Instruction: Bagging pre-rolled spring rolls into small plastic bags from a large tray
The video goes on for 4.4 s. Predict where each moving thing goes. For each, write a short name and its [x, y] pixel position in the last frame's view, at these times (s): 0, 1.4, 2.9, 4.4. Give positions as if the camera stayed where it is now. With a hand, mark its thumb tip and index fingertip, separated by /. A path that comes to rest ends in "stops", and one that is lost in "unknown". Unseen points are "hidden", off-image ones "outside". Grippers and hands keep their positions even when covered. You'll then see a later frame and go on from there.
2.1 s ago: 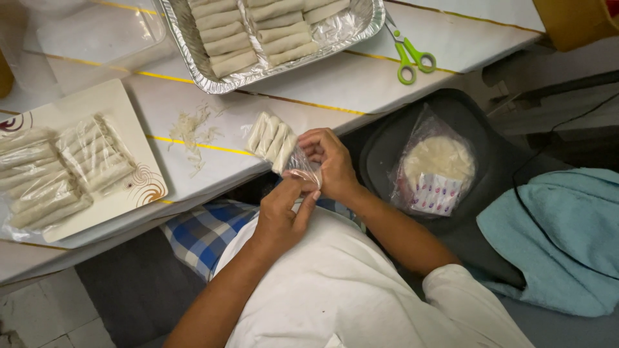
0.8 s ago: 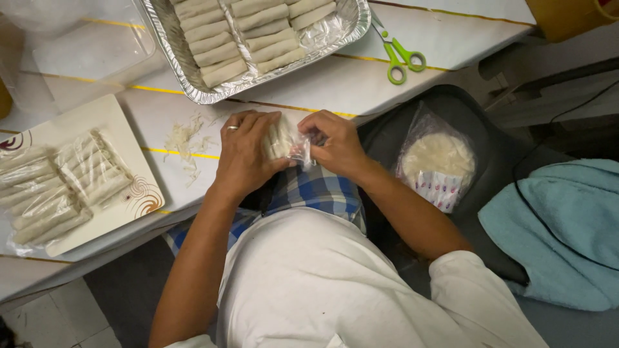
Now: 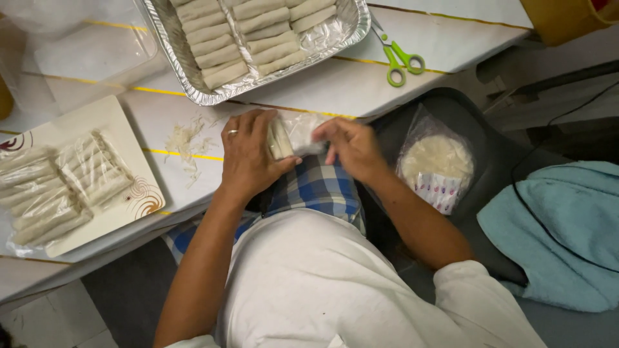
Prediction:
small clear plastic bag of spring rolls: [288, 135] [271, 138] [257, 129] [269, 127]
left hand: [295, 163]/[276, 113] [286, 159]/[265, 123] [269, 146]/[247, 116] [277, 149]/[258, 114]
right hand: [328, 123]/[318, 134] [301, 131]/[304, 114] [196, 38]/[187, 40] [314, 48]/[302, 37]

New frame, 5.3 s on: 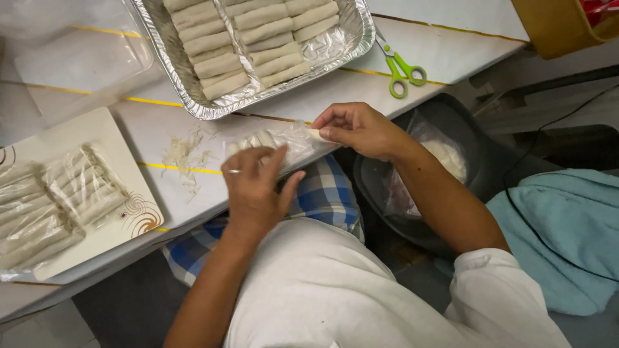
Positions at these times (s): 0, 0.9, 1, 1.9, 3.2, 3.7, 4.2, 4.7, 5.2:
small clear plastic bag of spring rolls: [271, 145] [274, 152] [273, 153] [309, 156] [290, 157] [292, 160] [284, 162] [287, 152] [262, 150]
white uncooked spring roll: [317, 134] [303, 133] [301, 134] hidden hidden [296, 157] [292, 147] [296, 151] [285, 146]
left hand: [301, 173]/[284, 150] [313, 165]/[327, 144] [312, 166]/[325, 148] [302, 146]/[309, 145] [301, 148]/[281, 132] [282, 139]/[281, 139] [276, 128]/[278, 131] [293, 137]/[284, 120] [255, 172]/[245, 157]
right hand: [319, 132]/[314, 128] [317, 134]/[310, 130] [321, 137]/[310, 131] [317, 152]/[313, 136] [301, 177]/[299, 181] [301, 184]/[298, 186] [306, 157]/[306, 157] [310, 143]/[297, 139] [302, 142]/[289, 117]

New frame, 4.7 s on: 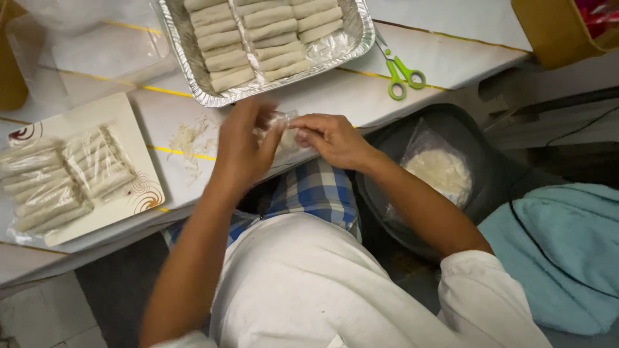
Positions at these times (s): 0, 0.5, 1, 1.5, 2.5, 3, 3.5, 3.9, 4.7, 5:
small clear plastic bag of spring rolls: [279, 138] [257, 137] [255, 139] [257, 140] [255, 147] stops
white uncooked spring roll: [286, 138] [279, 135] [279, 147] [276, 146] [270, 155] [266, 157] stops
left hand: [283, 123]/[275, 106] [250, 159]/[241, 143] [291, 180]/[268, 175] [275, 167]/[269, 167] [286, 190]/[282, 193] [288, 196]/[286, 197] [287, 197]/[285, 198] [287, 197]/[284, 199] [284, 199]/[267, 190] [287, 194]/[279, 192]
right hand: [301, 132]/[290, 128] [296, 132]/[283, 106] [296, 150]/[295, 144] [296, 162]/[298, 158] [282, 174]/[285, 169] [280, 164]/[287, 166] [272, 168]/[285, 167] [272, 165]/[285, 166] [278, 166]/[290, 161] [267, 163]/[286, 158]

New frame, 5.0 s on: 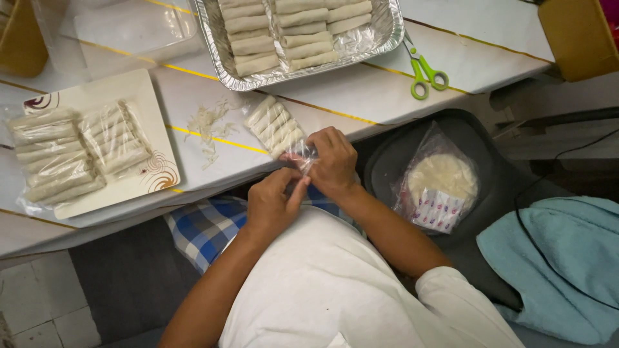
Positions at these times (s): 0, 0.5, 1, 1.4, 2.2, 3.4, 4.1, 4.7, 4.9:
small clear plastic bag of spring rolls: [280, 131] [278, 127] [283, 126] [285, 124] [283, 119] [284, 113] [285, 113] [285, 117] [285, 118]
white uncooked spring roll: [287, 142] [286, 136] [288, 136] [293, 133] [293, 128] stops
white uncooked spring roll: hidden hidden hidden outside outside outside outside outside [228, 13]
left hand: [308, 182]/[300, 179] [303, 180]/[302, 178] [263, 126]/[259, 126] [204, 31]/[199, 29] outside outside outside outside [229, 19]/[227, 13]
right hand: [290, 149]/[310, 146] [295, 140]/[308, 139] [302, 140]/[313, 135] [315, 133]/[327, 132] [312, 123]/[322, 124] [312, 116]/[322, 116] [313, 114]/[323, 116] [315, 127]/[326, 117] [323, 129]/[329, 113]

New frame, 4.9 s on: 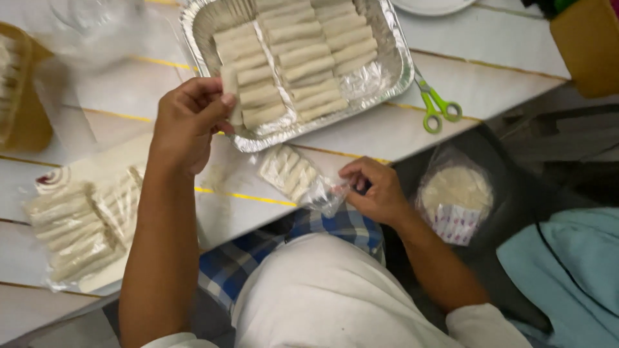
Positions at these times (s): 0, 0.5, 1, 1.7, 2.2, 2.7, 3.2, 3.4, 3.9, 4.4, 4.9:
white uncooked spring roll: [231, 95] [288, 213] [336, 228] [349, 222] [339, 213] [327, 201] [322, 206] [320, 205] [318, 204] [317, 211] [314, 214]
left hand: [232, 97]/[228, 88] [291, 217]/[280, 202] [343, 238]/[331, 224] [342, 231]/[325, 226] [334, 226]/[332, 226] [332, 232]/[330, 232] [339, 243]/[335, 247] [336, 241]/[330, 247] [318, 231]/[317, 230] [328, 243]/[329, 246] [302, 227]/[297, 233]
right hand: [336, 189]/[340, 173] [357, 211]/[367, 203] [336, 241]/[334, 225] [351, 229]/[351, 217] [342, 223]/[343, 210] [332, 213]/[335, 201] [328, 219]/[336, 199] [324, 219]/[334, 197] [319, 222]/[324, 204] [317, 222]/[334, 193] [314, 219]/[323, 200]

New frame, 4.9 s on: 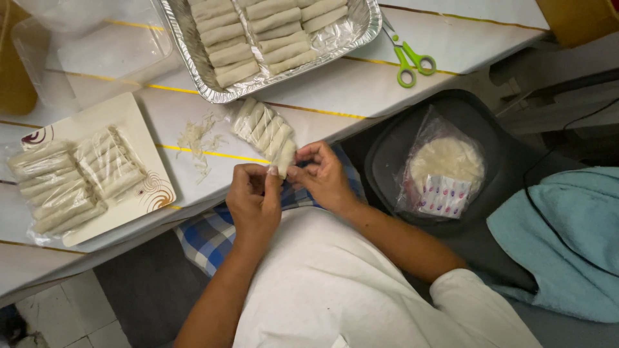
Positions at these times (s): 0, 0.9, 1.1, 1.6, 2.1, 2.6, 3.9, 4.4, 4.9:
small clear plastic bag of spring rolls: [265, 132] [264, 133] [265, 132] [264, 133] [263, 132] [262, 129] [270, 127] stops
white uncooked spring roll: [284, 158] [280, 156] [281, 156] [277, 158] [278, 155] [278, 151] [294, 143] hidden hidden
left hand: [269, 167]/[265, 173] [261, 158]/[256, 164] [263, 159]/[257, 164] [254, 162]/[249, 167] [264, 156]/[259, 162] [260, 157]/[258, 155] [274, 157]/[288, 147] [284, 155]/[286, 152] [306, 166]/[301, 172]
right hand: [288, 169]/[299, 153] [304, 156]/[310, 156] [289, 165]/[299, 147] [305, 154]/[306, 152] [285, 152]/[286, 150] [295, 145]/[290, 151] [307, 139]/[296, 131] [309, 146]/[294, 142] [312, 134]/[294, 129]

